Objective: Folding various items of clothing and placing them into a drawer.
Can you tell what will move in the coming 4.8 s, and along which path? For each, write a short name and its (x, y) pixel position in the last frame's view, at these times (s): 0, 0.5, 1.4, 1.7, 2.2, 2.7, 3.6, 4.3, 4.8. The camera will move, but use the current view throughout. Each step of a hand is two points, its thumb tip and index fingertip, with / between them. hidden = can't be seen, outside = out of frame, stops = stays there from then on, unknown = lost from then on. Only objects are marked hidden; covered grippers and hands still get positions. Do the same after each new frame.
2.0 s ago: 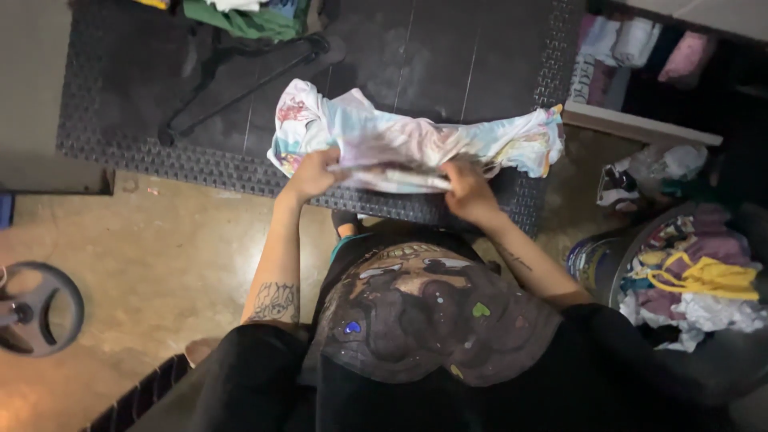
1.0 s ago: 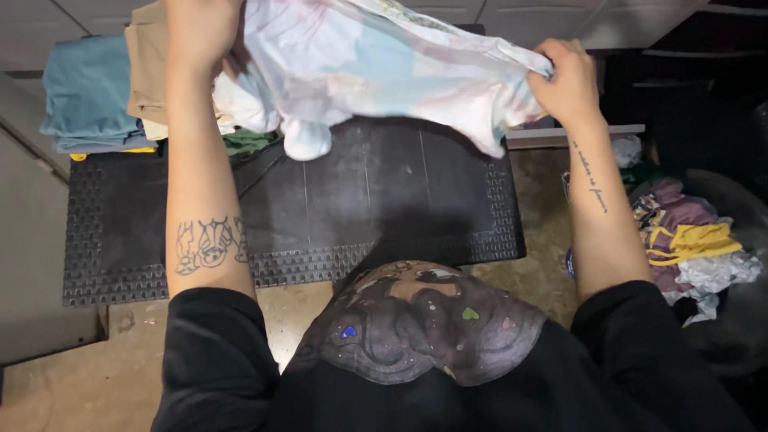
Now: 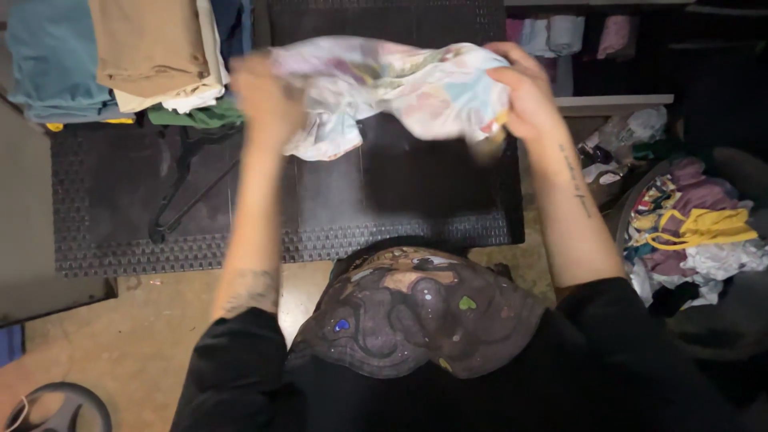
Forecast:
pastel tie-dye T-shirt: (384, 86) (366, 102) (409, 130) (400, 155) (411, 136) (413, 129) (420, 91) outside (392, 90)
left hand: (308, 86)/(263, 55) (395, 132)/(386, 129) (394, 135)/(396, 140) (382, 143)/(381, 132) (393, 108)/(384, 85) (374, 58)/(370, 45) (305, 10)/outside outside (334, 190)/(343, 174)
right hand: (491, 72)/(484, 48) (468, 63)/(464, 23) (445, 65)/(434, 59) (417, 138)/(423, 117) (432, 103)/(434, 95) (470, 71)/(468, 75) (530, 85)/(513, 54) outside (450, 180)/(440, 170)

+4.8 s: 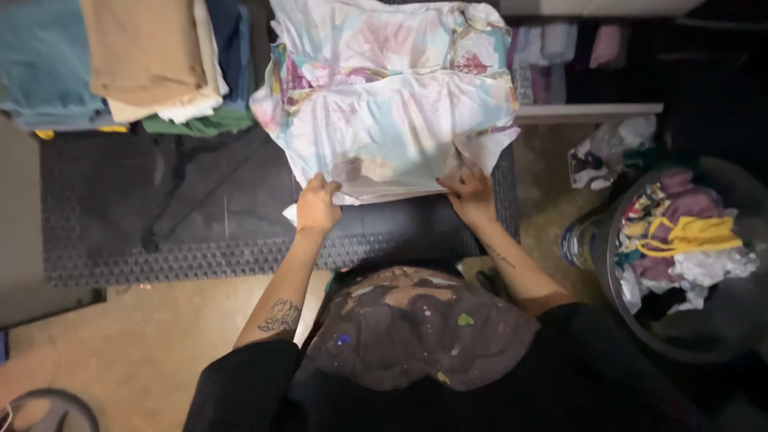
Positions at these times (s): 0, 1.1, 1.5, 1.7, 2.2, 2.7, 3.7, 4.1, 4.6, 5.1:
pastel tie-dye T-shirt: (390, 102) (380, 154) (389, 154) (405, 157) (396, 182) (379, 167) (382, 166) (373, 168) (362, 183) (399, 171)
left hand: (331, 202)/(340, 186) (314, 202)/(293, 179) (314, 225)/(305, 202) (308, 207)/(306, 200) (327, 221)/(311, 209) (285, 150)/(282, 140) (336, 189)/(309, 164) (337, 181)/(322, 157) (292, 171)/(311, 169) (276, 150)/(300, 152)
right hand: (449, 192)/(439, 183) (446, 207)/(448, 186) (478, 232)/(481, 204) (499, 206)/(505, 188) (473, 219)/(485, 201) (480, 159)/(487, 151) (444, 166)/(446, 144) (422, 157)/(429, 129) (315, 131)/(334, 94) (361, 207)/(359, 183)

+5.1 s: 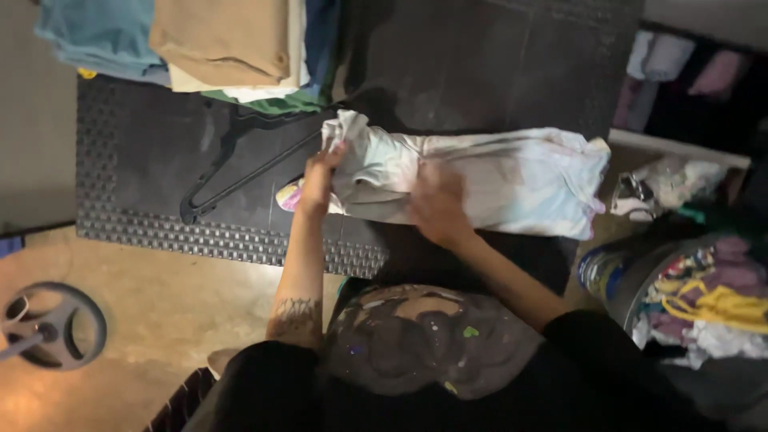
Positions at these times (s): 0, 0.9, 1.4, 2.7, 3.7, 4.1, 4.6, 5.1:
pastel tie-dye T-shirt: (462, 180) (462, 123) (451, 149) (466, 166) (458, 160) stops
left hand: (332, 136)/(355, 136) (361, 178)/(340, 181) (364, 209)/(335, 200) (433, 220)/(420, 201) (414, 198)/(401, 205) (409, 195)/(390, 187) (414, 193)/(404, 195) (419, 197)/(389, 187)
right hand: (410, 207)/(413, 182) (472, 91)/(489, 53) (370, 260)/(376, 222) (433, 252)/(449, 229) (477, 217)/(474, 206) (473, 220)/(471, 207) (472, 219)/(469, 212) (420, 249)/(433, 219)

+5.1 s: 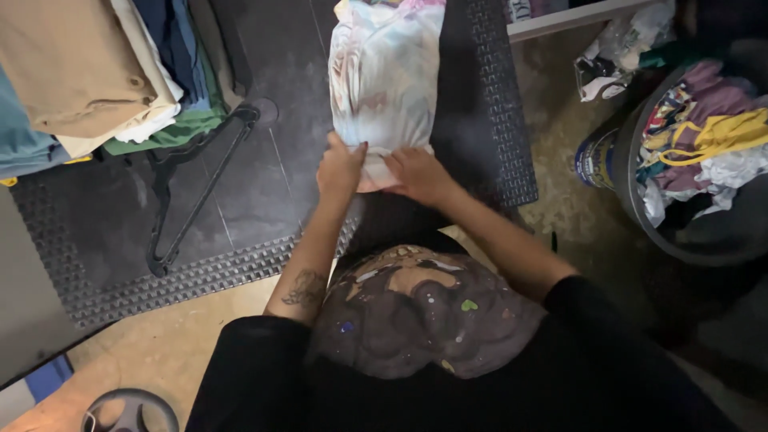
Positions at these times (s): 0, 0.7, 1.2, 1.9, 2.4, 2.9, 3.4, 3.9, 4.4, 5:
pastel tie-dye T-shirt: (384, 96) (390, 107) (381, 106) (374, 112) (391, 120) (374, 113) (321, 66) outside outside (319, 63)
left hand: (366, 145)/(337, 148) (390, 134)/(388, 128) (395, 139)/(383, 147) (384, 128)/(370, 138) (376, 137)/(370, 128) (350, 136)/(350, 137) (330, 104)/(316, 100) (259, 41)/(251, 30) (266, 79)/(246, 68) (536, 133)/(534, 129)
right hand: (385, 194)/(387, 161) (414, 185)/(406, 150) (412, 172)/(404, 137) (418, 127)/(430, 102) (398, 139)/(426, 118) (346, 141)/(375, 100) (334, 113)/(349, 73) (268, 47)/(282, 4) (294, 59)/(315, 15) (522, 158)/(544, 141)

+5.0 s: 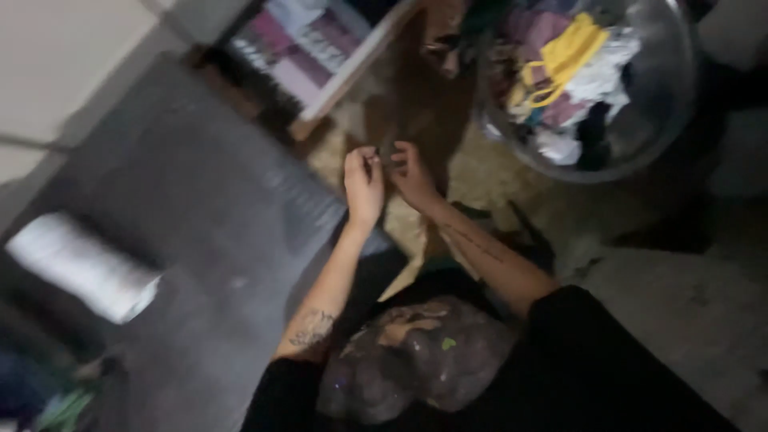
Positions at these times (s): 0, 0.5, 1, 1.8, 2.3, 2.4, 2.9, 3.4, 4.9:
cartoon-print pajama pants: (514, 82) (549, 83) (564, 84) (515, 27) (275, 179) (254, 199) (218, 245) (203, 289) (160, 367)
left hand: (373, 161)/(370, 156) (540, 105)/(545, 102) (552, 103)/(549, 90) (477, 90)/(426, 25) (269, 227)/(222, 179) (227, 235)/(195, 212) (232, 306)/(217, 296) (237, 273)/(198, 274) (115, 420)/(103, 427)
right hand: (389, 173)/(398, 145) (536, 118)/(530, 102) (563, 100)/(577, 82) (552, 45)/(539, 34) (300, 159)/(274, 143) (301, 158)/(274, 151) (292, 185)/(288, 157) (264, 257)/(257, 246) (281, 230)/(274, 220)

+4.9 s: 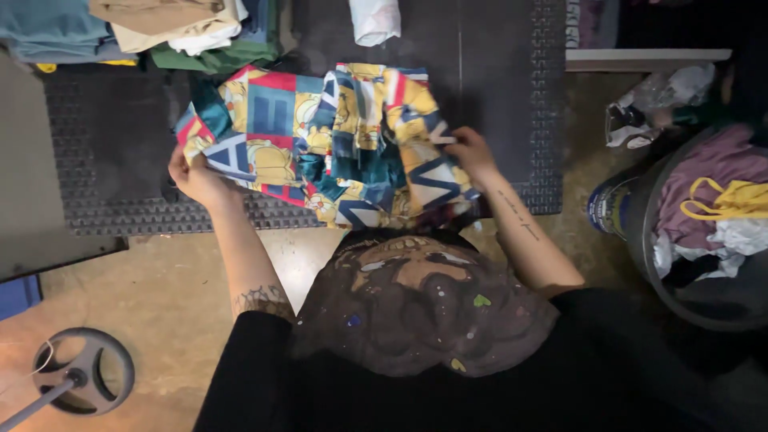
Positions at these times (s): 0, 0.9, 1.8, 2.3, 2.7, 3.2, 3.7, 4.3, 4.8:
cartoon-print pajama pants: (306, 144) (305, 161) (305, 161) (305, 161) (305, 161) (305, 161) (305, 161) (305, 161) (309, 136)
cartoon-print pajama top: (366, 132) (375, 125) (412, 101) (437, 103) (378, 104) (319, 93) (318, 125) (106, 139) (107, 158)
left hand: (197, 148)/(182, 143) (360, 142)/(329, 124) (356, 136)/(329, 93) (320, 115)/(317, 112) (315, 56)/(325, 52) (210, 59)/(236, 22) (322, 145)/(291, 81) (88, 171)/(23, 153) (202, 133)/(113, 137)
right hand: (448, 148)/(448, 136) (489, 136)/(498, 125) (474, 102)/(483, 87) (519, 103)/(519, 79) (493, 107)/(509, 90) (387, 134)/(385, 98) (356, 57)/(316, 45) (207, 147)/(183, 112) (308, 154)/(290, 124)

